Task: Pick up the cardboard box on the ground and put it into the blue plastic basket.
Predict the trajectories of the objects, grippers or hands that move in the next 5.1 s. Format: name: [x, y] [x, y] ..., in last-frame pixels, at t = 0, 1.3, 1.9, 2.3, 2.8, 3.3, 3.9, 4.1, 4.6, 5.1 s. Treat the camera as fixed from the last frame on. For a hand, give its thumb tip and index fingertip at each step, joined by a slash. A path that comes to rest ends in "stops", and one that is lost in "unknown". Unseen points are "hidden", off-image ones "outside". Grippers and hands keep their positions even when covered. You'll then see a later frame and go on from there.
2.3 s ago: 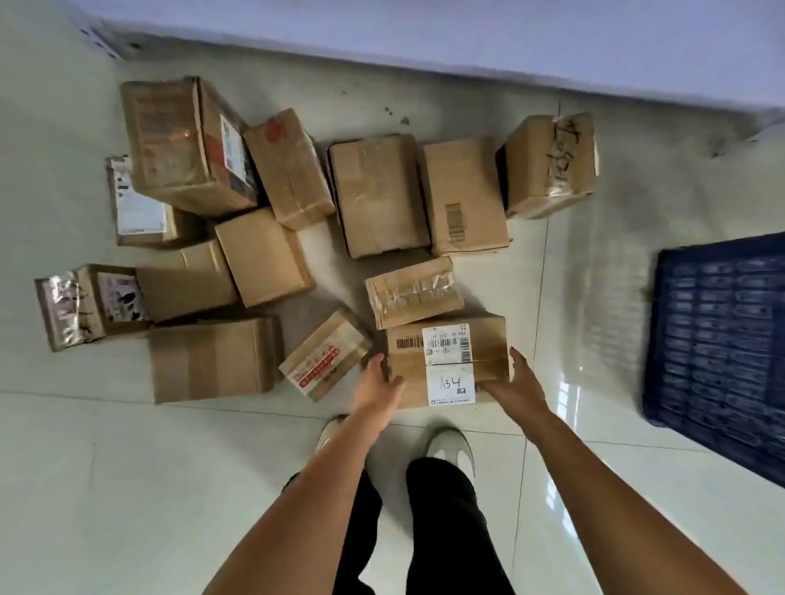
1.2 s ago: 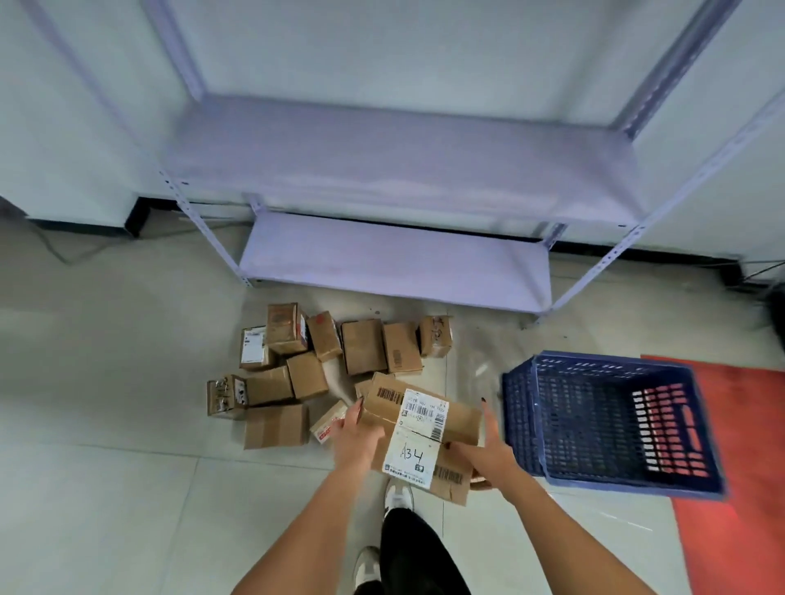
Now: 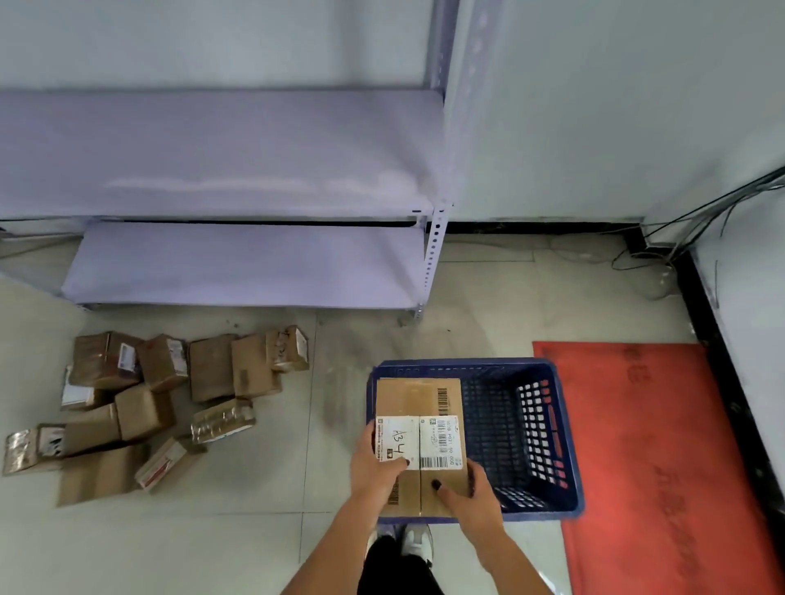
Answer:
cardboard box with label marked 134: [420, 444] [407, 413] [402, 406] stops
flat cardboard box marked 7786: [212, 368] [212, 368] [212, 368] [212, 368] [212, 368] [210, 369] [221, 369] [215, 371] [163, 373] [247, 362]
left hand: [410, 466]/[385, 425] [401, 426]/[385, 412] [385, 417]/[371, 390] [246, 401]/[236, 375] [111, 403]/[108, 382] [189, 395]/[182, 383] [204, 393]/[198, 384] [198, 396]/[189, 384] [124, 381]/[134, 375] [187, 365]/[210, 361]
right hand: [434, 488]/[457, 461] [415, 437]/[433, 412] [392, 420]/[412, 388] [260, 403]/[290, 369] [127, 408]/[162, 378] [193, 403]/[217, 373] [218, 390]/[236, 368] [208, 395]/[229, 373] [159, 377]/[189, 364] [279, 350]/[274, 360]

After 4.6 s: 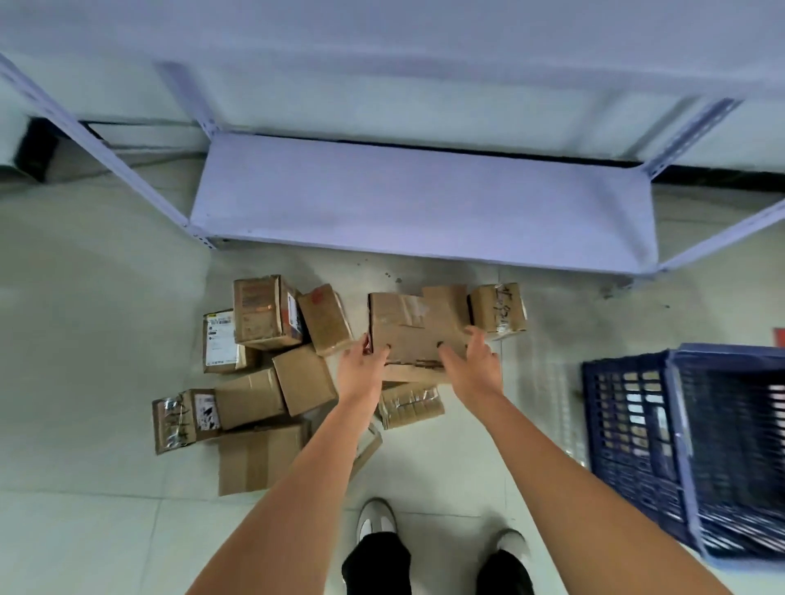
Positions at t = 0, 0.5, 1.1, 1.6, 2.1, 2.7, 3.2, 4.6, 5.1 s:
flat cardboard box marked 7786: [415, 336] [628, 334] outside [754, 444] [679, 410] [688, 410] stops
large box with red and blue print: [266, 312] [266, 312] [266, 312] [266, 312] [266, 312] [266, 312] [266, 312] [266, 312] [257, 298]
left hand: [385, 346]/[382, 337] [580, 334]/[580, 328] outside [753, 444]/[720, 411] [685, 411]/[654, 382] [693, 411]/[664, 384] [765, 439]/[717, 397] [254, 360]/[224, 342] [235, 318]/[225, 304]
right hand: [441, 345]/[463, 327] [752, 321]/[706, 335] outside outside/[780, 416] [707, 405]/[706, 385] [712, 406]/[712, 381] [758, 434]/[745, 390] [291, 364]/[306, 336] [240, 320]/[268, 297]

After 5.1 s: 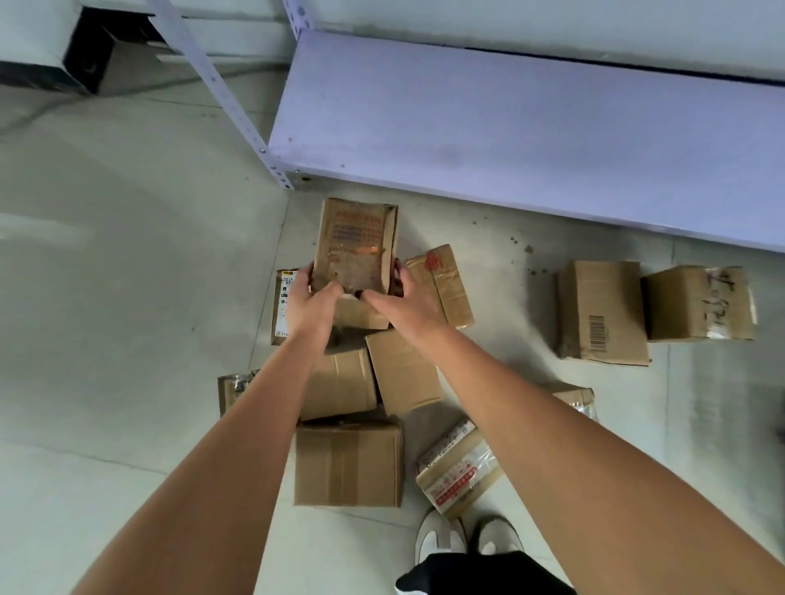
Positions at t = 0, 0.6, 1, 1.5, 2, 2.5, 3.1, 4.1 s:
large box with red and blue print: [355, 258] [516, 232] outside outside outside outside outside outside
left hand: [340, 284]/[324, 262] [633, 312]/[467, 187] outside outside outside outside outside outside
right hand: [352, 288]/[384, 257] [673, 215]/[593, 271] outside outside outside outside outside outside

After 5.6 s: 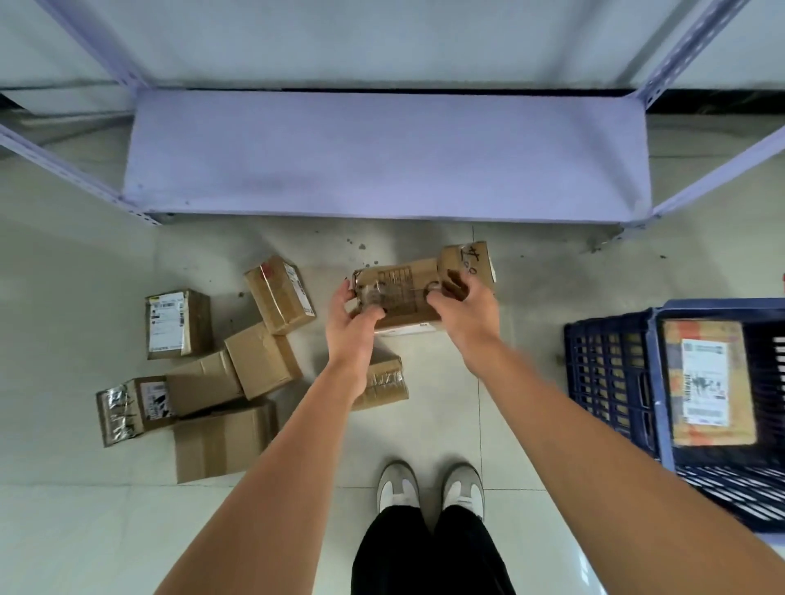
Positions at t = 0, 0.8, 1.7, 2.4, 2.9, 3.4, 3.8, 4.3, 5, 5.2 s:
cardboard box with printed barcode: [400, 296] [636, 318] outside [711, 367] [738, 370] stops
cardboard box with black handwriting: [467, 265] [467, 265] [467, 265] [467, 265] [467, 265] [467, 265] [467, 265] [465, 275] [504, 344] [512, 351]
left hand: [381, 312]/[356, 283] [629, 323]/[591, 281] outside/[775, 371] [732, 389]/[704, 359] outside [597, 384]/[557, 353] [487, 345]/[455, 321] [473, 317]/[451, 293] [543, 367]/[473, 309] [548, 369]/[470, 319]
right hand: [430, 293]/[439, 272] [691, 327]/[699, 285] outside [721, 385]/[735, 357] outside [632, 394]/[625, 354] [509, 339]/[512, 314] [482, 317]/[485, 285] [535, 352]/[519, 321] [528, 351]/[536, 318]

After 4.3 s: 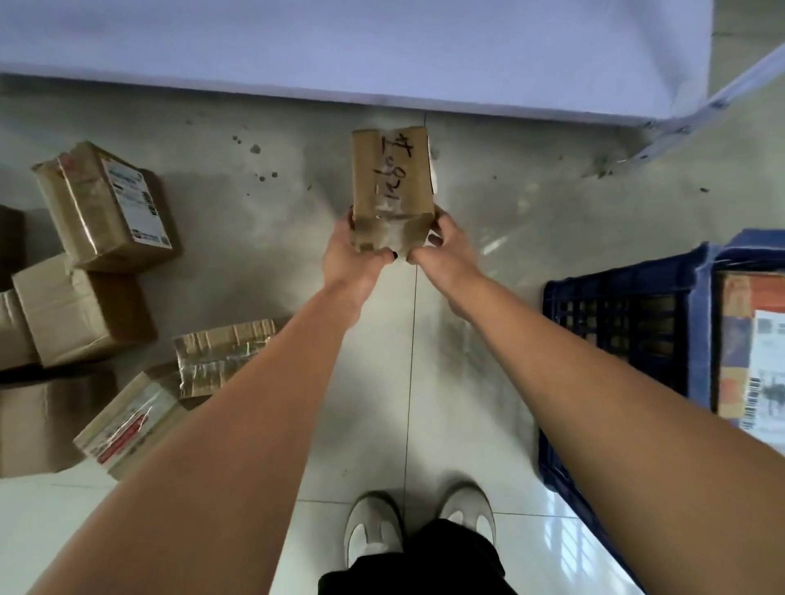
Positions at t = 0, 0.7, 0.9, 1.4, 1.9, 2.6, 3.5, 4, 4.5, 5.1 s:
cardboard box with black handwriting: [392, 190] [393, 295] [396, 309] [619, 274] outside outside outside stops
small box with shiny clear tape: [223, 356] [223, 356] [223, 356] [223, 356] [223, 356] [223, 356] [223, 356] [223, 356] [223, 356] [261, 348]
left hand: [393, 257]/[364, 217] [464, 350]/[324, 214] [447, 362]/[303, 231] [598, 330]/[515, 203] outside outside outside outside [61, 431]/[75, 349] [184, 382]/[193, 360]
right hand: [408, 257]/[421, 207] [445, 315]/[424, 245] [416, 311]/[461, 238] [764, 307]/[766, 218] outside outside outside outside [174, 458]/[263, 353] [253, 395]/[283, 356]

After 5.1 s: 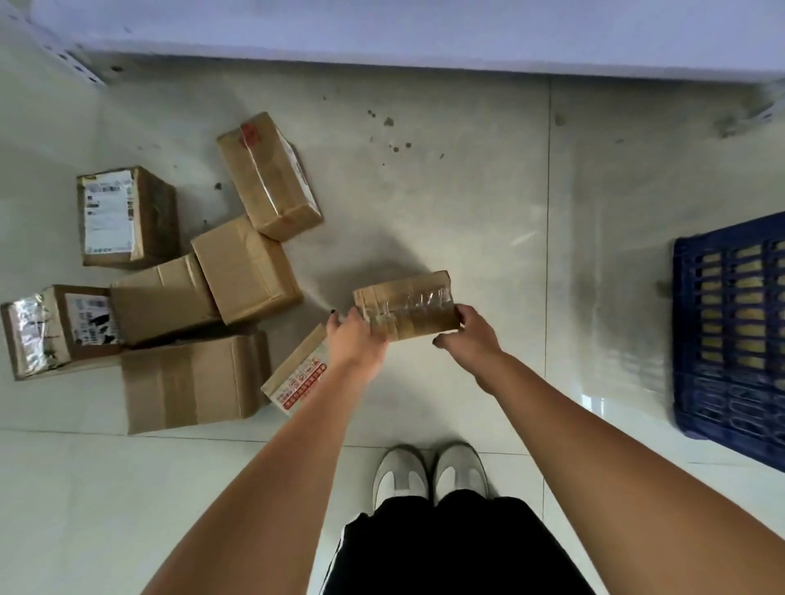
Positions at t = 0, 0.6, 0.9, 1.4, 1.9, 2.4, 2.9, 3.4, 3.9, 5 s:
small box with shiny clear tape: [406, 307] [488, 253] [689, 181] outside outside outside outside outside outside hidden
left hand: [376, 327]/[370, 311] [427, 270]/[408, 213] [667, 201]/[645, 115] outside outside outside outside outside outside [264, 444]/[250, 401]
right hand: [438, 338]/[450, 306] [567, 289]/[564, 222] outside outside outside outside outside outside outside [335, 418]/[357, 365]

